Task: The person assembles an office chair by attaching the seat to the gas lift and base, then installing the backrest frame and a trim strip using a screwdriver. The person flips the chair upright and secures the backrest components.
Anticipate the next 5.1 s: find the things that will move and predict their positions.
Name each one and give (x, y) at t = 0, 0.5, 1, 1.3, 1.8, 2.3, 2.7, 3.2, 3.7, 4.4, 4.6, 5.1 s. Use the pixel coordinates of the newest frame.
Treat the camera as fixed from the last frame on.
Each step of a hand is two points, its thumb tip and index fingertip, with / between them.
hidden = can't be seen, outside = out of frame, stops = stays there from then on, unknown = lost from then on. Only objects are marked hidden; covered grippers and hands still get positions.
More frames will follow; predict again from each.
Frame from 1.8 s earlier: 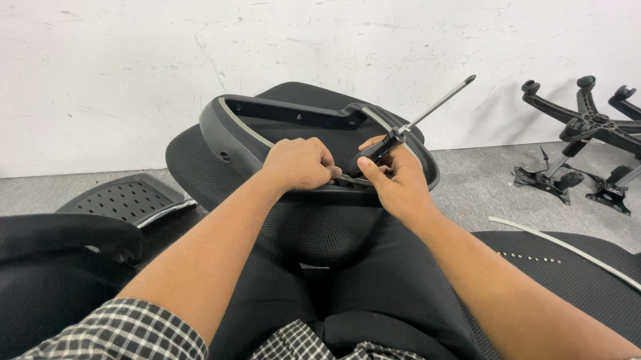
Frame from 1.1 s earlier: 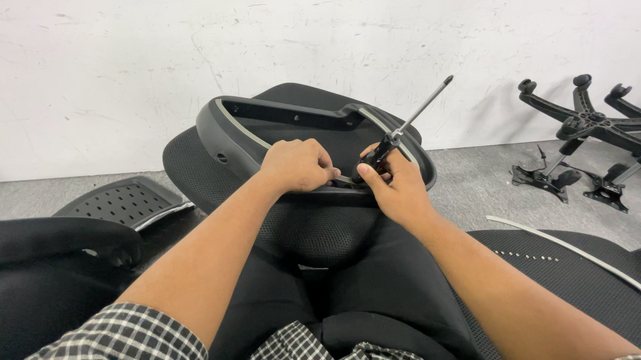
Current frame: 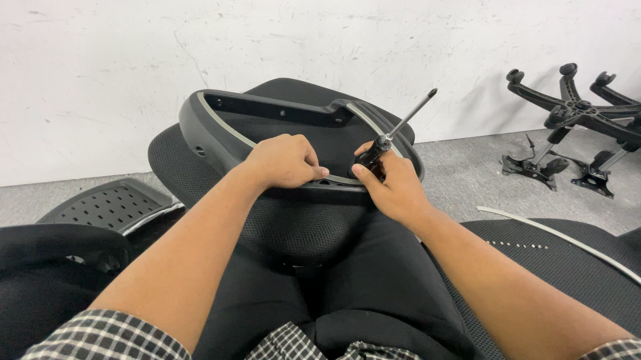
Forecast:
black-handled screwdriver: (384, 142) (349, 140) (352, 138) (352, 139) (373, 125) (371, 130) (386, 126) (377, 129) (374, 115) (356, 134) (358, 131) (370, 133)
black plastic chair frame with grey trim: (294, 139) (279, 136) (277, 137) (277, 137) (278, 140) (274, 139) (275, 139) (275, 140) (274, 137) stops
left hand: (326, 174)/(312, 175) (288, 170)/(278, 167) (307, 176)/(299, 173) (309, 180)/(306, 176) (312, 182)/(307, 179) (313, 182)/(311, 178) (313, 182)/(310, 180) (316, 182)/(312, 178) (301, 179)/(299, 176) (307, 181)/(304, 177) (308, 182)/(303, 178) (322, 180)/(311, 175)
right hand: (355, 168)/(359, 156) (324, 167)/(328, 152) (325, 167)/(330, 153) (326, 167)/(331, 155) (336, 154)/(338, 148) (337, 163)/(341, 154) (343, 155)/(349, 144) (347, 162)/(347, 164) (368, 142)/(363, 129) (360, 148)/(364, 132) (362, 142)/(366, 123) (377, 143)/(378, 137)

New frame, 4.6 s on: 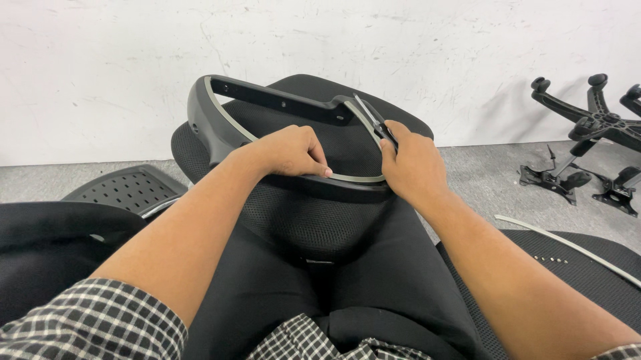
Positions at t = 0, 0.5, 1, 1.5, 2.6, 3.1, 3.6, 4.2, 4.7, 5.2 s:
black-handled screwdriver: (381, 128) (392, 130) (391, 133) (366, 144) (376, 109) (358, 131) (357, 143) (375, 136) (366, 144) (363, 142)
black plastic chair frame with grey trim: (294, 132) (292, 130) (295, 131) (290, 127) (283, 124) stops
left hand: (327, 176)/(322, 172) (342, 175)/(330, 170) (367, 211)/(377, 176) (326, 205)/(336, 174) (320, 180)/(323, 177) stops
right hand: (384, 140)/(388, 120) (399, 141)/(400, 135) (398, 145)/(390, 146) (373, 155)/(373, 149) (358, 131)/(360, 133) (338, 160)/(347, 146) (335, 164)/(347, 150) (343, 157)/(364, 144) (340, 163)/(358, 149) (341, 167)/(358, 153)

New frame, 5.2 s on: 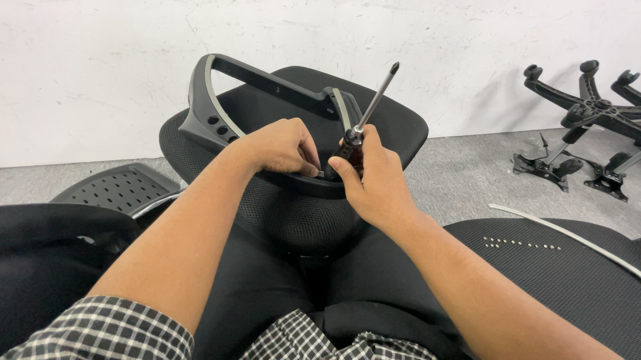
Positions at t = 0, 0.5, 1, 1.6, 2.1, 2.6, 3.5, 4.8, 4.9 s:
black-handled screwdriver: (355, 135) (353, 136) (352, 136) (349, 136) (352, 126) (344, 130) (381, 116) (389, 113) (391, 114)
left hand: (310, 175)/(314, 169) (302, 173)/(320, 169) (302, 173)/(316, 168) (302, 166)/(284, 168) (298, 197)/(292, 166) (298, 199)/(292, 168) (309, 201)/(293, 163) (331, 174)/(326, 170) (332, 176)/(327, 170)
right hand: (333, 161)/(349, 147) (330, 158)/(345, 142) (329, 160)/(340, 145) (326, 160)/(337, 141) (330, 151)/(338, 137) (325, 156)/(329, 141) (352, 137)/(358, 124) (364, 137)/(373, 122) (363, 135)/(375, 120)

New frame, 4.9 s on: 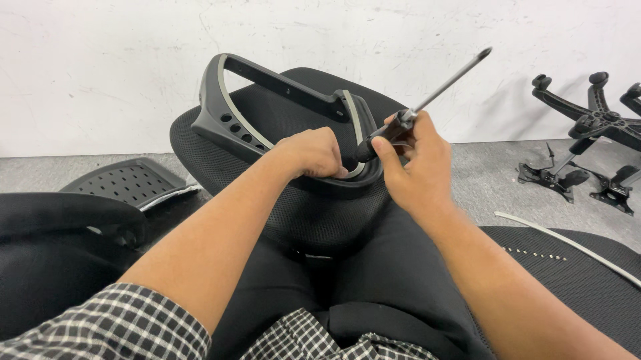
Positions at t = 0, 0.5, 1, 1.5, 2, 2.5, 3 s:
black-handled screwdriver: (407, 118) (407, 118) (396, 131) (391, 137) (390, 135) (394, 130) (412, 127)
left hand: (343, 178)/(337, 172) (346, 182)/(344, 176) (344, 181)/(343, 177) (345, 182)/(343, 178) (343, 182)/(343, 175) (343, 182)/(340, 176) (359, 181)/(330, 175)
right hand: (377, 138)/(390, 124) (378, 138)/(389, 125) (371, 152)/(383, 139) (368, 156)/(379, 144) (370, 155)/(380, 145) (370, 153)/(383, 142) (383, 141)/(394, 135)

